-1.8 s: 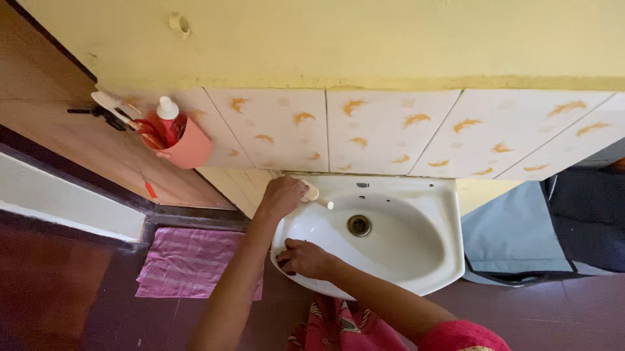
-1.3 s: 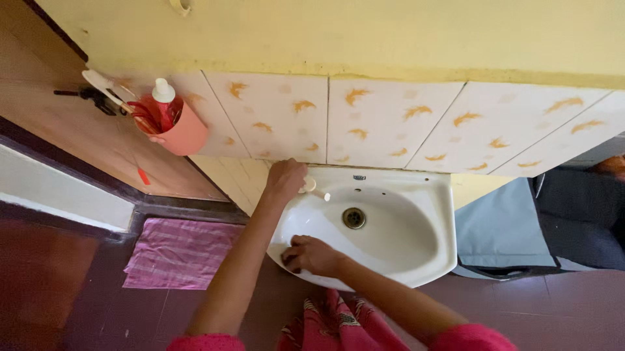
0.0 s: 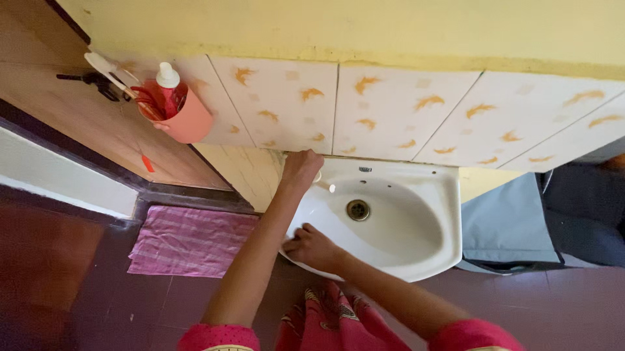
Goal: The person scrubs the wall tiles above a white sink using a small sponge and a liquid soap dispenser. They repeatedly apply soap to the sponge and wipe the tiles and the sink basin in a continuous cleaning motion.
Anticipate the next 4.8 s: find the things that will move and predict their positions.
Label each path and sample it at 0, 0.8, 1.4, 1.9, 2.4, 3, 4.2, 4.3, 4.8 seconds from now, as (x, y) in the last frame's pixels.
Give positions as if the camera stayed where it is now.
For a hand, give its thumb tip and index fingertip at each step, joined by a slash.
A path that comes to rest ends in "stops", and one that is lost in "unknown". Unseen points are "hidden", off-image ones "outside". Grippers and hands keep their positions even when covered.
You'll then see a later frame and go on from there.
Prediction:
small dark brown scrub sponge: (289, 250) (319, 259) (348, 270) (396, 271) (358, 271) (288, 240) (299, 215) (300, 213) (365, 194)
left hand: (306, 165)/(308, 167) (307, 164)/(309, 166) (306, 166)/(310, 166) (310, 162)/(313, 164) (309, 166)/(312, 168) (312, 165)/(313, 168) (309, 168)/(310, 169) (310, 169)/(311, 170) (336, 192)/(333, 172)
right hand: (300, 261)/(299, 260) (332, 265)/(326, 271) (354, 278)/(355, 278) (394, 278)/(391, 277) (360, 283)/(356, 276) (288, 240)/(280, 234) (296, 227)/(292, 219) (297, 228)/(293, 221) (376, 209)/(364, 190)

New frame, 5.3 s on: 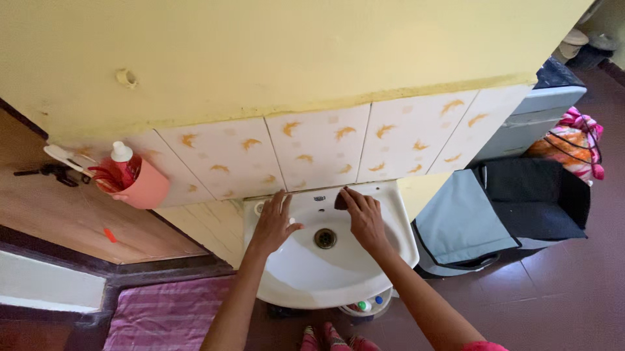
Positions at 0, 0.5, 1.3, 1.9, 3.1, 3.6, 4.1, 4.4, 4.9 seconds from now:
small dark brown scrub sponge: (342, 201) (316, 245) (312, 285) (385, 271) (398, 249) (388, 225) (368, 213) (340, 210) (312, 214)
left hand: (305, 225)/(289, 194) (281, 216)/(278, 213) (274, 202)/(275, 202) (275, 204)/(277, 203) (273, 201)/(274, 201) (270, 204)/(269, 200) (272, 207)/(272, 205) (274, 200)/(273, 203) (268, 204)/(270, 208)
right hand: (353, 209)/(343, 188) (322, 248)/(314, 244) (321, 298)/(320, 299) (381, 285)/(375, 283) (405, 252)/(398, 249) (393, 230)/(388, 219) (371, 221)/(366, 210) (345, 215)/(338, 210) (318, 221)/(310, 217)

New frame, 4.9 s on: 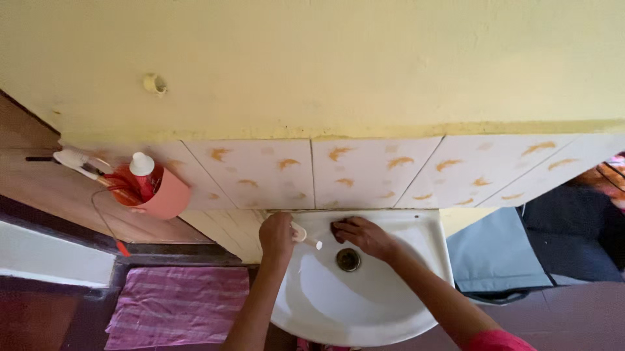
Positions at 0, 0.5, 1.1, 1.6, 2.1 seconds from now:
small dark brown scrub sponge: (337, 232) (321, 234) (301, 227) (316, 225) (303, 216)
left hand: (290, 218)/(292, 221) (292, 234)/(288, 224) (283, 227)/(277, 217) (283, 227)/(280, 217) (282, 232)/(277, 222)
right hand: (344, 241)/(334, 235) (332, 245)/(319, 236) (316, 236)/(303, 231) (324, 233)/(316, 228) (311, 224)/(308, 211)

